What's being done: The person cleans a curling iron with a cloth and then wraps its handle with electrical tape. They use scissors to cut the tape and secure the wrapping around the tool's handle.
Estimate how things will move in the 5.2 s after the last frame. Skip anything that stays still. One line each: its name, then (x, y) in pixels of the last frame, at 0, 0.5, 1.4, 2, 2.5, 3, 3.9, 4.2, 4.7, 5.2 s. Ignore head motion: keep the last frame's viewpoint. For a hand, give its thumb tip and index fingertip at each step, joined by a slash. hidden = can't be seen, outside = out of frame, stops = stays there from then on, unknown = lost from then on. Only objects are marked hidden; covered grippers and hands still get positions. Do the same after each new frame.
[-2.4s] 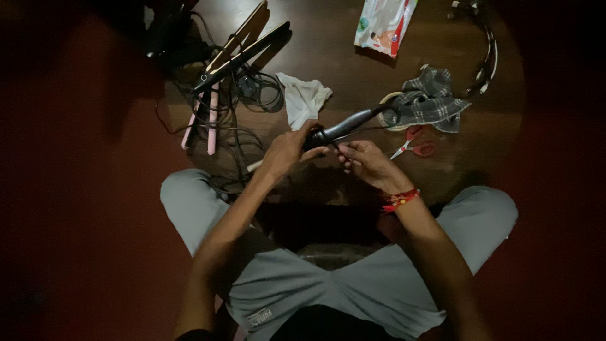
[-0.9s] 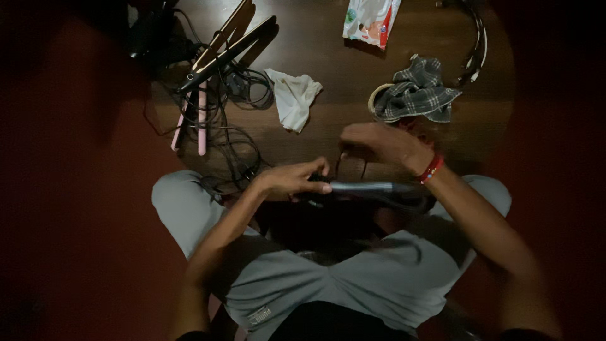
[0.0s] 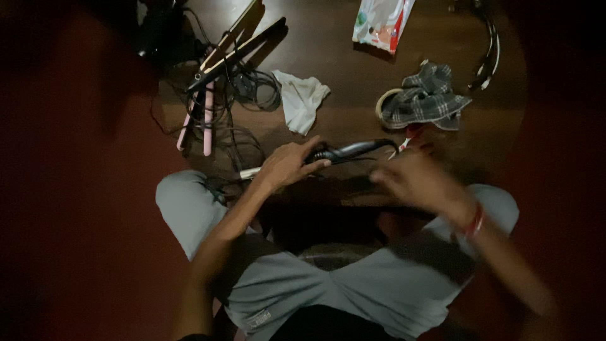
black curling iron with cord: (320, 155) (318, 145) (316, 146) (314, 137) (315, 136) (315, 143) (321, 160) (319, 160) (316, 209) (324, 219)
left hand: (328, 162)/(321, 134) (326, 154)/(320, 127) (333, 156)/(319, 120) (322, 146)/(313, 121) (322, 145)/(314, 121) (330, 152)/(319, 123) (323, 143)/(329, 157) (322, 156)/(324, 159) (328, 216)/(338, 203) (322, 221)/(347, 208)
right hand: (377, 178)/(373, 165) (342, 151)/(336, 159) (336, 165)/(331, 174) (339, 172)/(347, 166) (337, 165)/(332, 174) (345, 162)/(348, 157) (334, 164)/(338, 164) (333, 166)/(348, 173) (351, 188)/(350, 178) (332, 135)/(341, 128)

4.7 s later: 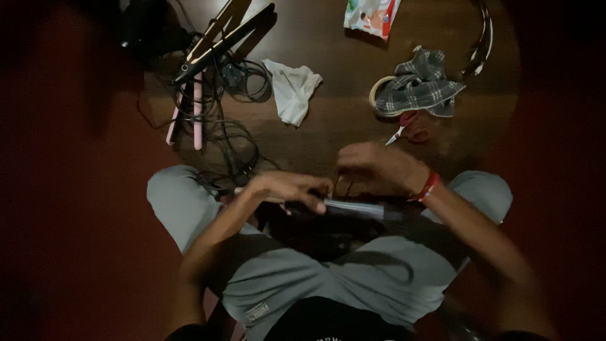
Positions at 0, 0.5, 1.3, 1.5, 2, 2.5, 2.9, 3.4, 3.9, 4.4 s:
black curling iron with cord: (312, 205) (320, 214) (302, 156) (300, 142) (297, 139) (292, 126) (297, 124) (302, 138) (308, 166) (317, 150)
left hand: (324, 211)/(334, 198) (318, 217)/(344, 203) (317, 168)/(310, 137) (317, 151)/(307, 126) (310, 144)/(296, 121) (307, 127)/(290, 112) (314, 132)/(296, 112) (305, 120)/(302, 122) (307, 160)/(328, 155) (335, 156)/(322, 132)
right hand: (348, 183)/(346, 173) (327, 129)/(336, 122) outside (453, 27)/(449, 20) (329, 138)/(324, 117) (299, 158)/(300, 160) (331, 146)/(334, 147) (328, 145)/(330, 145) (340, 152)/(343, 154) (347, 140)/(345, 127)

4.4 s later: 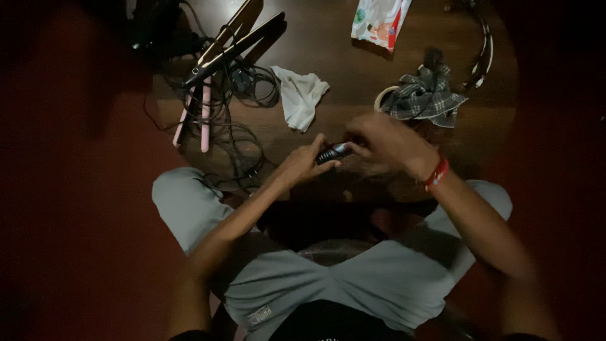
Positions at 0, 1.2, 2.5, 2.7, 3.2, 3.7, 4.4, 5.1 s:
black curling iron with cord: (320, 158) (318, 150) (332, 192) (330, 171) (320, 157) (323, 159) (325, 184) (316, 176)
grey plaid cloth: (426, 99) (421, 113) (410, 107) (402, 104) (395, 113) stops
roll of beige tape: (392, 103) (387, 110) (380, 118) (371, 116) (364, 117) stops
left hand: (338, 164)/(324, 141) (329, 160)/(317, 123) (341, 195)/(344, 183) (347, 179)/(339, 153) (334, 163)/(321, 141) (338, 161)/(333, 144) (331, 174)/(339, 176) (344, 183)/(343, 155)
right hand: (351, 149)/(349, 137) (346, 169)/(350, 159) (354, 155)/(361, 142) (364, 150)/(358, 137) (353, 173)/(351, 180) (347, 178)/(350, 175) (374, 176)/(366, 175) (361, 183)/(357, 172)

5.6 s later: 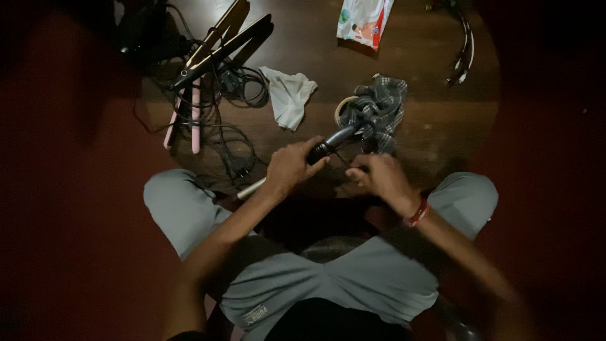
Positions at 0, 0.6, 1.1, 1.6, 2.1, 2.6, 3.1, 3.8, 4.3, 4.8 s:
black curling iron with cord: (311, 156) (322, 163) (322, 176) (331, 173) (337, 191) (323, 151) (313, 150) (314, 155) (315, 157) (309, 157)
left hand: (328, 161)/(321, 137) (329, 148)/(330, 151) (324, 168)/(340, 177) (338, 167)/(342, 168) (345, 204)/(343, 188) (327, 152)/(326, 140) (308, 129)/(323, 133) (316, 141)/(320, 134) (318, 145)/(323, 140) (315, 144)/(313, 139)
right hand: (348, 173)/(354, 171) (344, 172)/(346, 167) (355, 166)/(354, 154) (376, 129)/(370, 123) (352, 139)/(344, 129) (363, 166)/(337, 150) (345, 166)/(343, 145) (341, 157)/(343, 140) (349, 150)/(352, 137) (339, 145)/(342, 131)

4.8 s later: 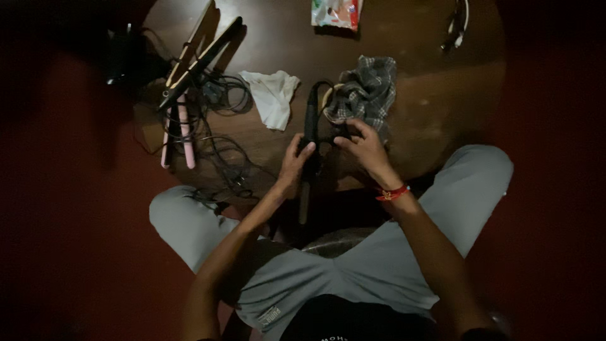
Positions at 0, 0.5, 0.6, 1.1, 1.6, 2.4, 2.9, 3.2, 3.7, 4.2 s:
black curling iron with cord: (309, 156) (305, 157) (305, 157) (303, 160) (290, 151) (300, 155) (306, 138) (304, 138) (297, 138) (306, 134)
grey plaid cloth: (369, 93) (369, 93) (369, 93) (369, 93) (396, 86) (408, 99) stops
roll of beige tape: (339, 103) (339, 103) (339, 103) (339, 103) (339, 103) (339, 103) (339, 103) (339, 103) (344, 98) (353, 90)
left hand: (312, 143)/(312, 138) (299, 137)/(309, 140) (301, 137)/(309, 140) (307, 138)/(309, 138) (287, 130)/(294, 129) (308, 150)/(302, 144) (309, 128)/(295, 119) (308, 128)/(294, 119) (296, 123)/(285, 114) (307, 127)/(290, 111)
right hand: (337, 140)/(340, 125) (326, 143)/(327, 128) (326, 143)/(328, 126) (333, 146)/(337, 129) (442, 90)/(445, 84) (317, 150)/(317, 142) (315, 129)/(316, 116) (315, 136)/(317, 112) (355, 121)/(352, 104) (362, 111)/(361, 104)

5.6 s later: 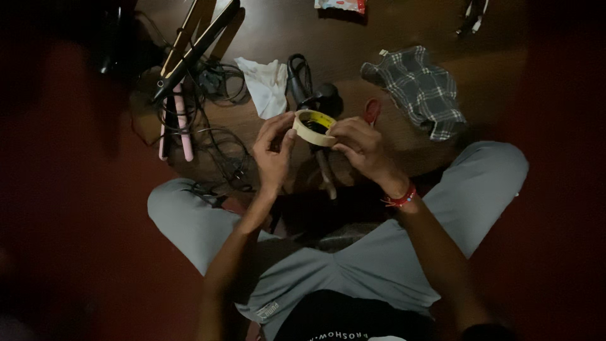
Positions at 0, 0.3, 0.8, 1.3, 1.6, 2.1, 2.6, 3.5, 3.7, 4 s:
roll of beige tape: (316, 128) (319, 127) (324, 127) (337, 128) (336, 123) (285, 153) (286, 141) (316, 149) (320, 140) (328, 144)
red-handled scissors: (371, 118) (371, 118) (371, 118) (371, 118) (371, 118) (412, 156) (415, 158) (334, 212) (346, 208) (356, 195)
left hand: (293, 130)/(292, 117) (294, 128)/(293, 125) (288, 128)/(293, 133) (278, 131)/(289, 140) (279, 134)/(291, 139) (275, 135)/(286, 140) (275, 141)/(275, 145) (288, 129)/(289, 134) (290, 131)/(286, 140) (291, 133)/(294, 139)
right hand: (332, 149)/(332, 133) (333, 146)/(331, 132) (345, 145)/(335, 131) (361, 132)/(343, 120) (355, 122)/(347, 107) (376, 158)/(358, 120) (382, 137)/(377, 119) (301, 194)/(278, 183) (309, 188)/(284, 181) (316, 176)/(288, 174)

